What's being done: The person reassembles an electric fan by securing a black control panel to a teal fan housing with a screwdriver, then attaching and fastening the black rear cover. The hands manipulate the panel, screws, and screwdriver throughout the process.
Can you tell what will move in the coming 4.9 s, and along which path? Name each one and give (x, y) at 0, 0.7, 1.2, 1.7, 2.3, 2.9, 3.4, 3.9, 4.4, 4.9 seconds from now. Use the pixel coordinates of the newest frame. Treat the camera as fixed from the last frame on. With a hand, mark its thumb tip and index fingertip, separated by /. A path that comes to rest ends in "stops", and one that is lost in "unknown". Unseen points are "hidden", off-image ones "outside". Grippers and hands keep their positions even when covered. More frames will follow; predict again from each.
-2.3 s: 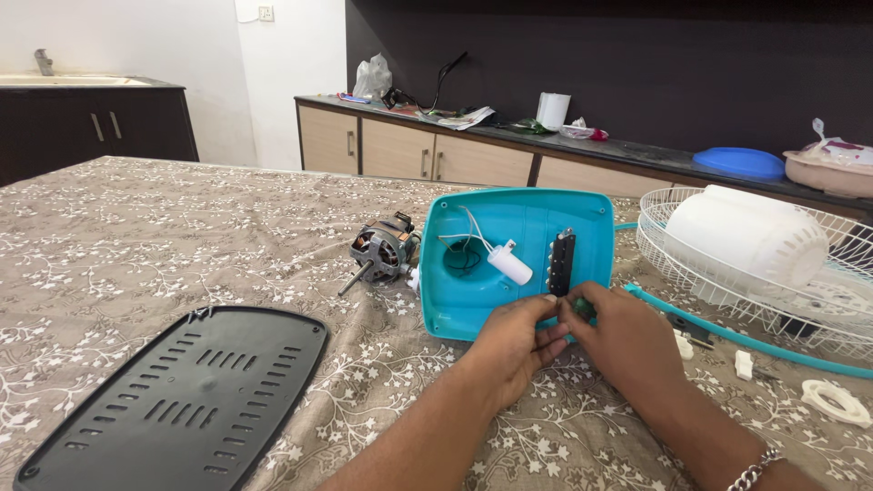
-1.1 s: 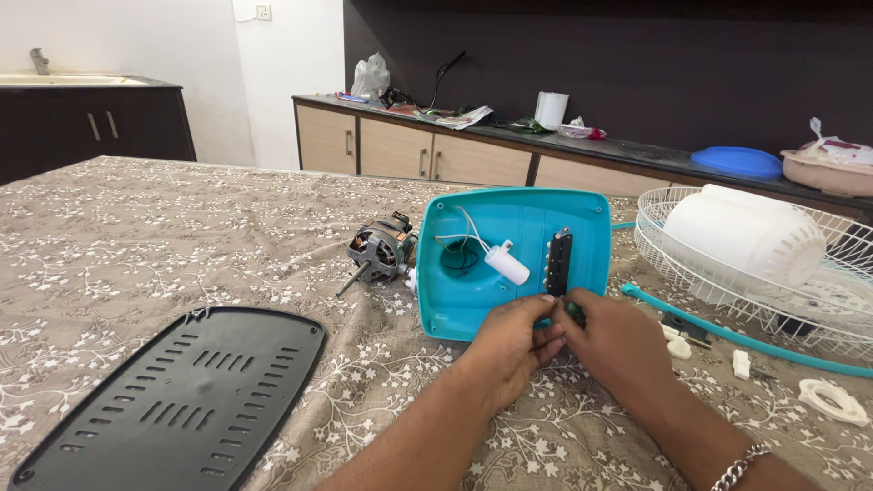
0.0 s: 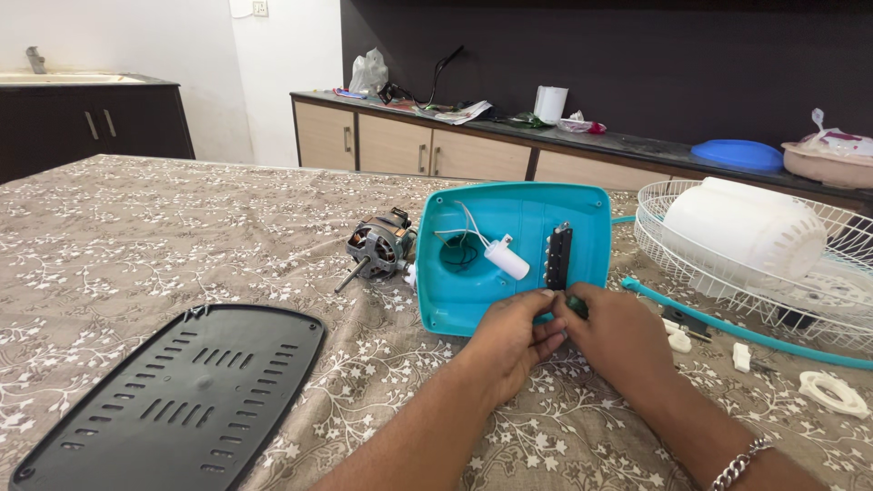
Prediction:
green-handled screwdriver: (576, 304) (588, 299) (618, 288) (618, 296) (626, 291) (602, 325) (603, 345) (591, 334) (598, 339) (582, 318)
teal fan housing: (513, 259) (513, 259) (515, 263) (515, 263) (515, 263) (515, 263) (520, 275) stops
left hand: (545, 293)/(554, 296) (548, 297)/(547, 295) (608, 225)/(598, 171) (770, 49)/outside unknown
right hand: (557, 304)/(567, 308) (565, 291)/(574, 302) (599, 281)/(598, 272) (603, 291)/(595, 280) (642, 262)/(623, 276) (605, 316)/(595, 321) (602, 330)/(582, 353) (596, 340)/(587, 356) (585, 340)/(598, 341) (588, 322)/(586, 338)

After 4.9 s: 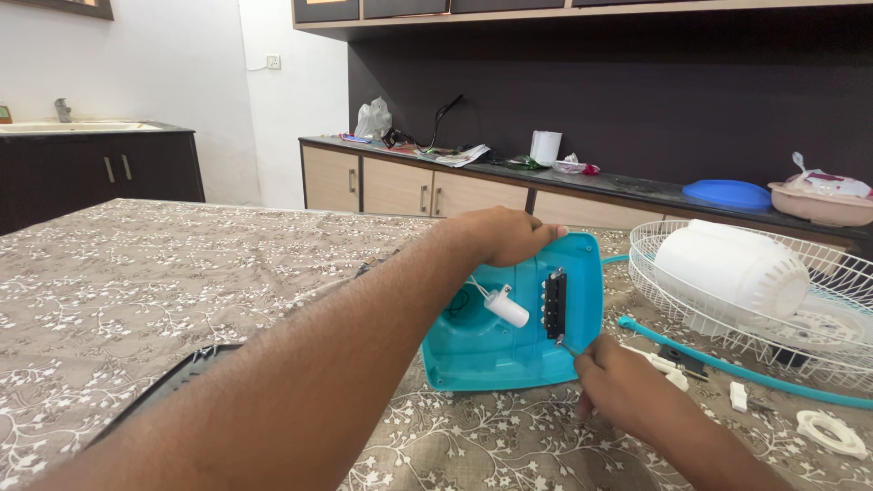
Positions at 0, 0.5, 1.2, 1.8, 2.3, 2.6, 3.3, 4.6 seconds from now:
green-handled screwdriver: (576, 355) (569, 354) (566, 348) (567, 349) (561, 344) (564, 346) (566, 348) (558, 341)
right hand: (581, 359)/(581, 375) (578, 360)/(572, 380) (574, 353)/(568, 378) (577, 360)/(585, 366) (569, 347)/(560, 371) (563, 358)/(564, 375) (565, 373)/(581, 371) (565, 350)/(557, 363)

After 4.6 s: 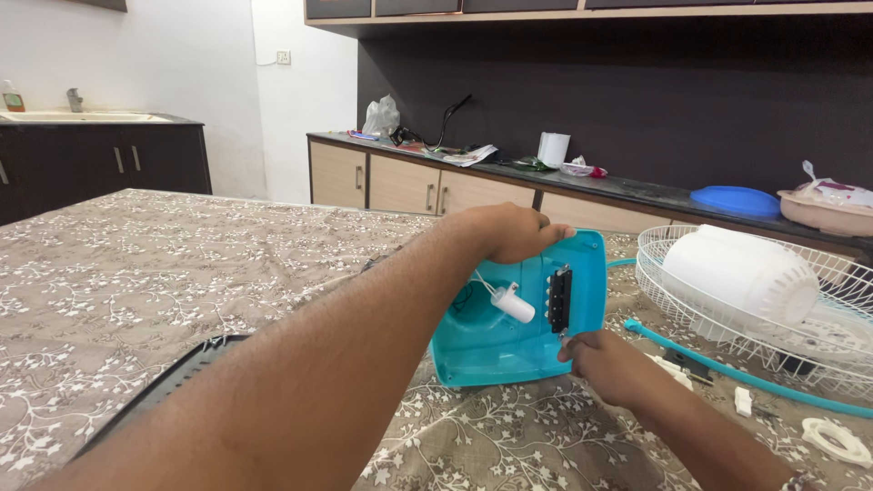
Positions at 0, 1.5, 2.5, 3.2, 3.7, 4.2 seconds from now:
green-handled screwdriver: (566, 341) (610, 389) (625, 405) hidden hidden hidden
black vented cover: (177, 371) (177, 371) (212, 418) (423, 438) (488, 429) (483, 443)
bunch of small screws: (215, 344) (215, 344) (229, 335) (480, 392) (535, 356) (541, 391)
left hand: (569, 229)/(543, 228) (317, 252)/(298, 235) (179, 360)/(179, 381) (412, 396)/(414, 387) (477, 357)/(476, 354) (484, 365)/(484, 358)
right hand: (573, 350)/(564, 362) (601, 397)/(604, 378) (624, 412)/(629, 407) (539, 401)/(527, 384) (529, 367)/(522, 360) (567, 325)/(541, 344)

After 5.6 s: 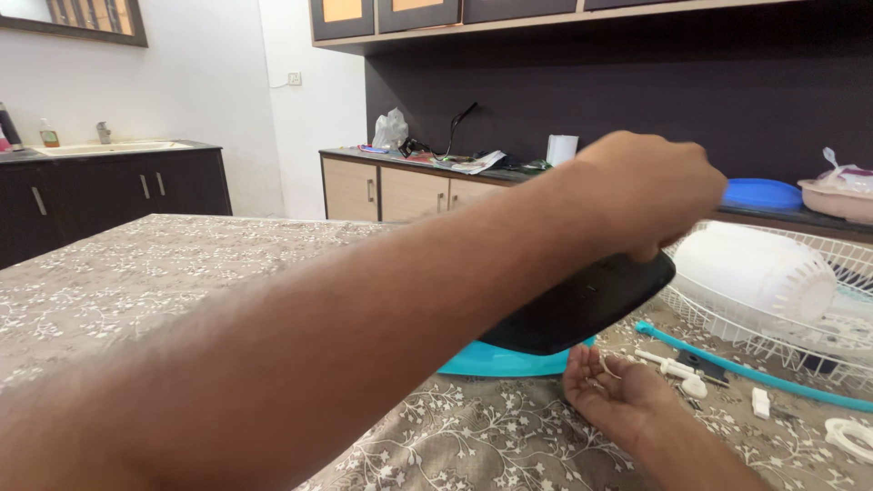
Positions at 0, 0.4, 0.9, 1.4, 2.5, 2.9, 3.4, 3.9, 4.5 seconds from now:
black vented cover: (580, 303) (475, 276) (294, 390) (297, 401) (295, 411) (294, 407) (308, 332) (492, 231) (525, 274)
bunch of small screws: (595, 382) (618, 385) (655, 390) stops
left hand: (640, 245)/(661, 233) (480, 185)/(483, 166) (305, 308)/(308, 302) (306, 328)/(302, 327) (305, 331)/(295, 340) (314, 333)/(296, 345) (326, 255)/(311, 260) (457, 234)/(457, 210) (419, 261)/(412, 245)
right hand: (603, 362)/(588, 354) (584, 326)/(590, 345) (508, 432)/(534, 435) (509, 433)/(535, 434) (605, 333)/(617, 356) (613, 317)/(603, 336) (647, 266)/(615, 301) (645, 240)/(561, 294) (629, 260)/(612, 246)

